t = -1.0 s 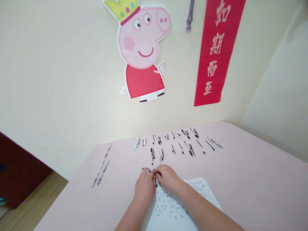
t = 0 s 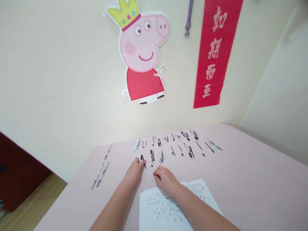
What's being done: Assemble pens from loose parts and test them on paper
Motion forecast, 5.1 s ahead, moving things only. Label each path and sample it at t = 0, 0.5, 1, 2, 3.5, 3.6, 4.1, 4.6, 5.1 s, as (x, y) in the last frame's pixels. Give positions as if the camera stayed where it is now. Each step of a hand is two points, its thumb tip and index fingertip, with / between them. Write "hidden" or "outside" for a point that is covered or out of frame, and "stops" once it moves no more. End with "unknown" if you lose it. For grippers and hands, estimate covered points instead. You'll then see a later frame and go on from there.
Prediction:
grey translucent pen: (103, 175) (103, 175) (103, 175) (103, 175) (128, 164) (135, 165) (152, 172) (153, 171) (154, 170)
left hand: (142, 166)/(146, 162) (144, 162)/(147, 158) (148, 163)/(147, 157) (136, 165)/(136, 159) (125, 169)/(127, 165) (133, 169)/(136, 166) (153, 175)/(153, 173) (152, 175)/(151, 179) (154, 174)/(153, 177)
right hand: (157, 176)/(153, 178) (157, 175)/(153, 177) (157, 174)/(153, 177) (158, 175)/(154, 177) (157, 174)/(153, 176) (157, 173)/(153, 173) (157, 165)/(158, 167) (156, 167)/(158, 169) (158, 165)/(160, 168)

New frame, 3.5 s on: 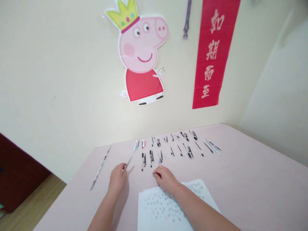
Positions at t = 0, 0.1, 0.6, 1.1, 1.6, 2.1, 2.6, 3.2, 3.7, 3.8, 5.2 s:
grey translucent pen: (127, 165) (135, 165) (151, 172) (152, 171) (153, 170) (155, 168) stops
left hand: (124, 169)/(127, 165) (133, 169)/(135, 166) (152, 176)/(152, 174) (151, 176)/(150, 179) (153, 174)/(152, 177) (156, 170)/(155, 175) (156, 169)/(157, 170) (154, 169)/(155, 169) stops
right hand: (156, 175)/(152, 176) (156, 173)/(152, 174) (156, 165)/(157, 168) (155, 167)/(157, 169) (157, 165)/(159, 168) (159, 162)/(161, 165) (160, 161)/(162, 165) (159, 161)/(160, 164) (158, 161)/(158, 162) (158, 161)/(161, 165) (157, 162)/(160, 165)

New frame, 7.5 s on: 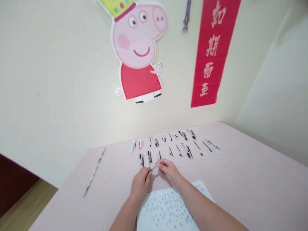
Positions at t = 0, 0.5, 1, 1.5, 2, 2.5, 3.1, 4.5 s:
grey translucent pen: (153, 168) (154, 168) (154, 166) (162, 159) hidden hidden hidden hidden
black ink refill: hidden hidden (153, 167) (154, 166) (154, 165) (155, 167) (154, 166) (159, 161)
right hand: (157, 164)/(156, 165) (159, 162)/(157, 161) (163, 158)/(161, 158) (167, 154)/(166, 156) (158, 163)/(158, 161) (157, 163)/(157, 163) (161, 159)/(162, 161) (162, 159)/(164, 161)

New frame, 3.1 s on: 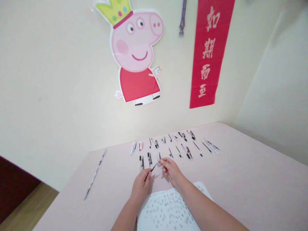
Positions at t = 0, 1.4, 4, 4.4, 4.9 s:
black ink refill: (154, 167) (159, 163) (130, 168) stops
left hand: (150, 174)/(154, 171) (150, 174)/(152, 171) (129, 165)/(130, 164) (128, 166)/(128, 165) (123, 166)/(124, 165)
right hand: (161, 160)/(161, 162) (162, 160)/(164, 162) (134, 167)/(135, 168) (135, 165)/(136, 166) (129, 171)/(130, 170)

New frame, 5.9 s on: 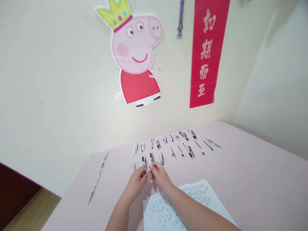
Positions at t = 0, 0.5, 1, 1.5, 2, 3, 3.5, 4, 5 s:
left hand: (149, 174)/(149, 164) (146, 167)/(143, 165) (138, 167)/(138, 164) (148, 170)/(149, 168) (148, 171)/(149, 168) (131, 166)/(129, 164) (128, 166)/(126, 162) (129, 171)/(130, 165) (136, 174)/(136, 167)
right hand: (150, 164)/(150, 169) (148, 168)/(148, 172) (148, 168)/(147, 166) (150, 174)/(144, 166) stops

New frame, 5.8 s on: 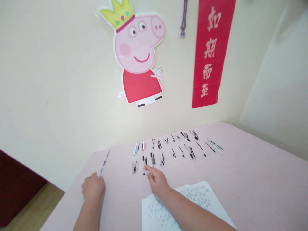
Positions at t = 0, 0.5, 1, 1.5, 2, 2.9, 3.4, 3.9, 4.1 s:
white patterned pen: (99, 176) (100, 176) (140, 169) (146, 173) (145, 174) (142, 178) (145, 176) stops
left hand: (101, 176)/(96, 175) (98, 179)/(96, 180) (138, 173)/(139, 172) (145, 178)/(147, 174) (147, 177)/(148, 177) (144, 177)/(143, 178) (144, 176)/(145, 177) (146, 178)/(145, 178) (146, 178)/(145, 181)
right hand: (148, 173)/(144, 166) (148, 173)/(144, 166) (150, 168)/(147, 165) (151, 166)/(150, 167) (146, 171)/(145, 171) (150, 166)/(150, 169) (146, 172)/(145, 172) (145, 172)/(147, 172) (146, 171)/(148, 172)

